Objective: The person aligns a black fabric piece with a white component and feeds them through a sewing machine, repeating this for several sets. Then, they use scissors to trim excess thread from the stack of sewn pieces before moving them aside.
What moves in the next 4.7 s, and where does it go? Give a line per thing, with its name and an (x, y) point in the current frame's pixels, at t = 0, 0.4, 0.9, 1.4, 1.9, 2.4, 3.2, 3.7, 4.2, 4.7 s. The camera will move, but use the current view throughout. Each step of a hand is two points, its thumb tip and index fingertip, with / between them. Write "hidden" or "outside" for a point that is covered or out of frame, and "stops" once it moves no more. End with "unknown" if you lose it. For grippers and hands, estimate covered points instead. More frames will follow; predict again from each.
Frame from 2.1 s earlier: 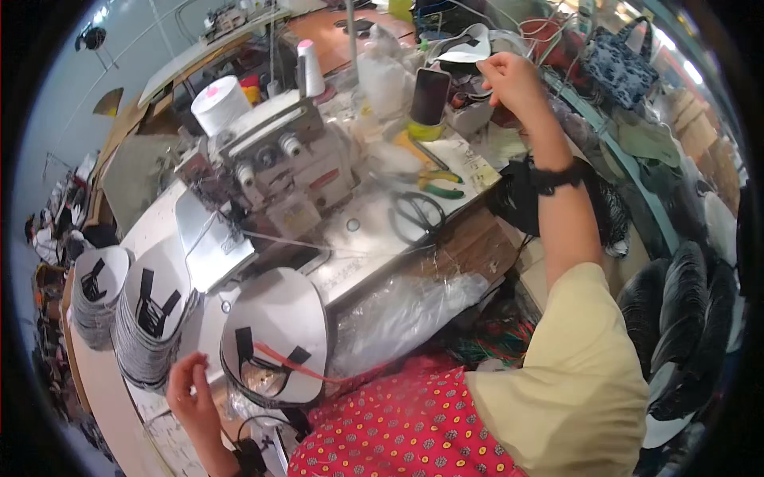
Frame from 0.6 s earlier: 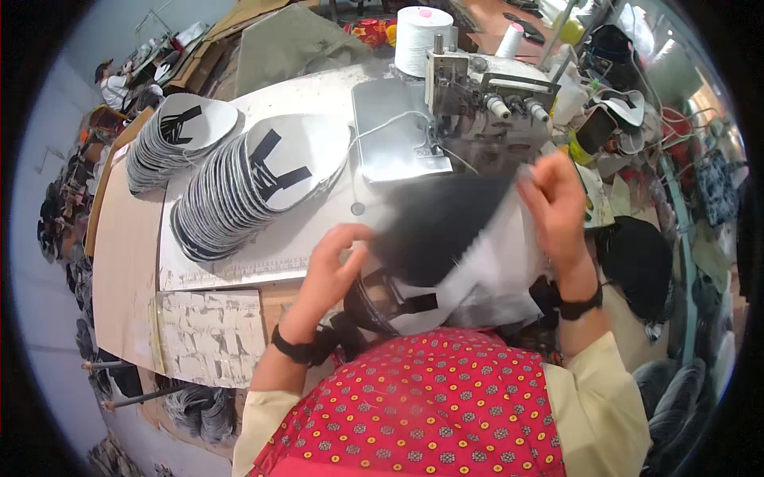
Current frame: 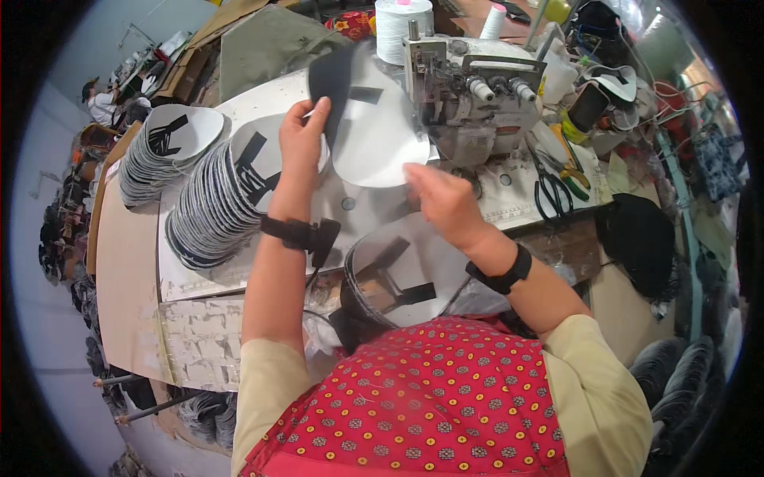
black and white fabric shoe upper: (368, 125) (365, 157) (408, 106) (410, 141) (371, 119) (367, 158) (287, 148) (280, 138) stops
black and white fabric shoe upper: (408, 270) (408, 270) (408, 270) (408, 270) (408, 270) (408, 270) (411, 228) (377, 120) (368, 152) (394, 99)
left hand: (326, 103)/(330, 106) (386, 189)/(382, 201) (363, 165)/(360, 141) (379, 158)/(389, 143) (317, 104)/(324, 108) (416, 214)/(411, 191) (316, 213)/(314, 195) (331, 101)/(343, 97) (389, 199)/(397, 218) (358, 163)/(349, 118)
right hand: (415, 182)/(414, 166) (443, 168)/(438, 153) (437, 181)/(435, 170) (446, 188)/(440, 174) (425, 180)/(425, 171) (435, 203)/(439, 180) (484, 166)/(487, 151) (426, 166)/(425, 157) (442, 169)/(435, 157) (426, 173)/(426, 161)

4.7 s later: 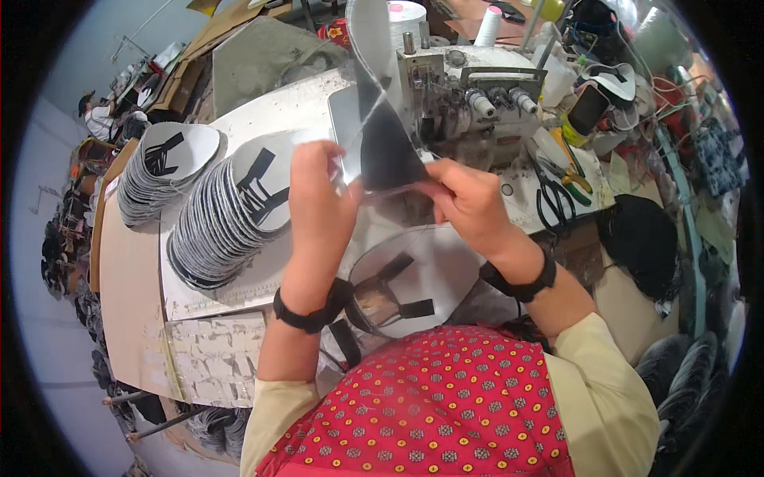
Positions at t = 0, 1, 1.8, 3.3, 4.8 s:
black and white fabric shoe upper: (382, 119) (346, 140) (336, 113) (266, 160) (266, 160)
black and white fabric shoe upper: (413, 279) (413, 279) (391, 289) (363, 177) (368, 149)
left hand: (350, 185)/(337, 141) (295, 137)/(299, 149) (360, 143)/(368, 111) (342, 213)/(346, 222) (301, 132)/(324, 122)
right hand: (420, 193)/(419, 181) (416, 194)/(415, 182) (426, 258)/(420, 228) (432, 192)/(427, 172) (427, 217)/(421, 206)

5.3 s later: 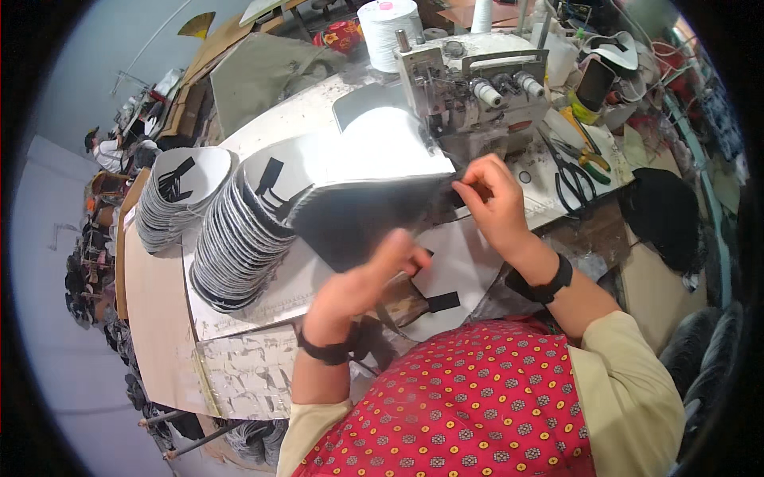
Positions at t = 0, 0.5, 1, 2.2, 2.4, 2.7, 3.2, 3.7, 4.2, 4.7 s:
black and white fabric shoe upper: (372, 185) (311, 127) (285, 173) (281, 184) (281, 184) (281, 184) (281, 184) (281, 184) (281, 184) hidden
black and white fabric shoe upper: (448, 274) (406, 315) (386, 165) (390, 146) (391, 118) (424, 106) (378, 153) (373, 182) (346, 106) (298, 183)
left hand: (399, 236)/(414, 253) (362, 142)/(374, 114) (348, 200)/(335, 194) (379, 208)/(395, 195) (364, 188)/(353, 155) (390, 179)/(382, 132) (309, 141)/(335, 134) (360, 225)/(368, 241) (376, 136)/(353, 98) (301, 233)/(304, 206)
right hand: (457, 196)/(464, 179) (464, 254)/(453, 246) (463, 177)/(447, 166) (448, 204)/(448, 189) (437, 194)/(438, 182) (442, 187)/(443, 177) (451, 211)/(445, 202) (452, 189)/(448, 163) (487, 217)/(491, 213) (563, 177)/(568, 173)

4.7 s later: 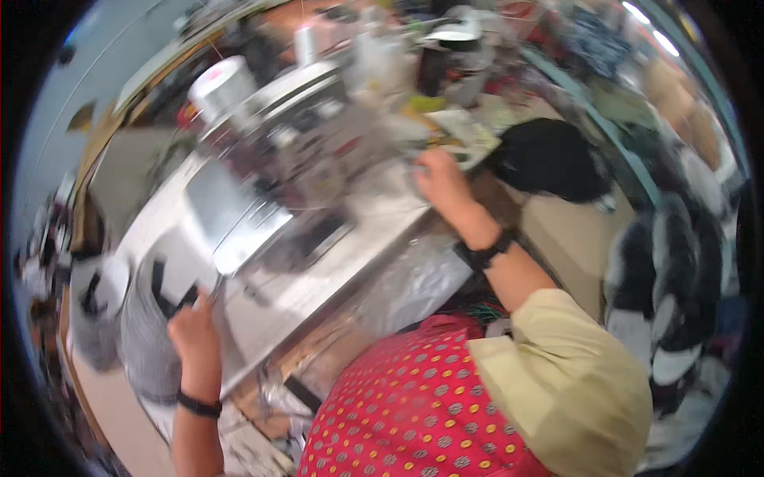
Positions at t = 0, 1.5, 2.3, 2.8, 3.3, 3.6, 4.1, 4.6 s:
black and white fabric shoe upper: (181, 277) (167, 289) (164, 306) stops
fabric shoe upper with handwriting: hidden hidden (563, 177) (342, 335) (349, 327) (297, 300) (237, 236) (221, 235)
left hand: (203, 320)/(196, 294) (192, 322)/(163, 299) (352, 307)/(318, 256) (292, 331)/(302, 318) (295, 342)/(299, 343) (252, 314)/(232, 294) (169, 225)/(191, 214) (190, 249)/(200, 258)
right hand: (415, 173)/(418, 166) (588, 192)/(588, 188) (514, 256)/(528, 249) (319, 308)/(300, 280) (339, 289)/(332, 285) (296, 219)/(292, 213) (269, 207)/(273, 208) (282, 248)/(275, 235)

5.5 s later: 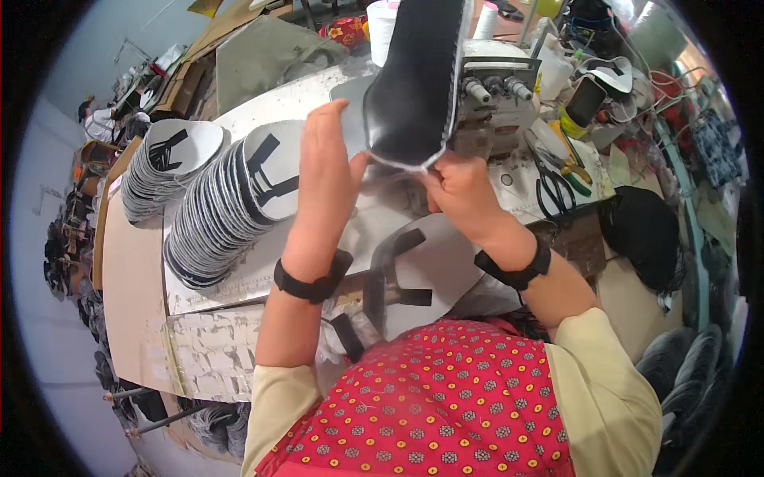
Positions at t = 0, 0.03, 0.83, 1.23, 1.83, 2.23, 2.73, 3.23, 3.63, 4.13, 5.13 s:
fabric shoe upper with handwriting: (414, 89) (419, 89) (358, 130) (355, 164) (331, 110) (284, 151) (291, 158) stops
black and white fabric shoe upper: (420, 277) (420, 277) (420, 277) (420, 277) (433, 286) (392, 200) (373, 146) (360, 163) (378, 135) (439, 121) (362, 170)
left hand: (350, 143)/(343, 107) (350, 138)/(344, 99) (301, 113)/(312, 115) (366, 203)/(390, 230) (312, 148)/(331, 130) (316, 197)/(316, 169) (309, 112)/(331, 113) (345, 189)/(349, 214) (362, 194)/(379, 177) (398, 162)/(392, 122) (387, 214)/(393, 242)
right hand: (419, 177)/(416, 168) (417, 175)/(413, 165) (417, 186)/(420, 176) (428, 179)/(435, 154) (474, 246)/(461, 243) (448, 169)/(427, 157) (425, 153)/(419, 156) (433, 180)/(432, 159) (432, 186)/(431, 178) (429, 190)/(432, 172) (436, 176)/(437, 153)

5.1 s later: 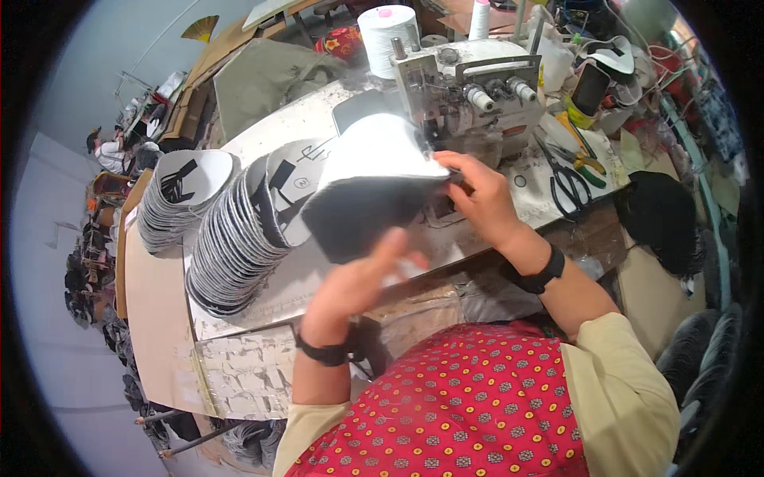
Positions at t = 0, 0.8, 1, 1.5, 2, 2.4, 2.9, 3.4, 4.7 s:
black and white fabric shoe upper: (372, 185) (236, 109) (220, 115) (221, 106) (303, 141) stops
black-handled scissors: (566, 185) (567, 191) (547, 246) (304, 202) (280, 162) (295, 350) (433, 369) (569, 340) (502, 318)
large stack of sewn shoe uppers: (236, 241) (236, 241) (236, 241) (236, 241) (253, 224) (292, 295) (378, 317) (400, 322) (390, 317)
left hand: (399, 231)/(409, 257) (191, 129)/(198, 119) (170, 149)/(179, 133) (172, 136)/(182, 117) (197, 257)/(212, 246) (213, 327)/(222, 302) (370, 382)/(333, 372) (436, 374)/(445, 369) (420, 360)/(422, 353)
right hand: (446, 185)/(444, 162) (581, 209)/(582, 180) (546, 234)/(543, 251) (308, 153)/(311, 205) (272, 155)/(283, 174) (306, 360)/(287, 309) (422, 374)/(394, 321) (565, 316)/(576, 297) (513, 295)/(524, 280)

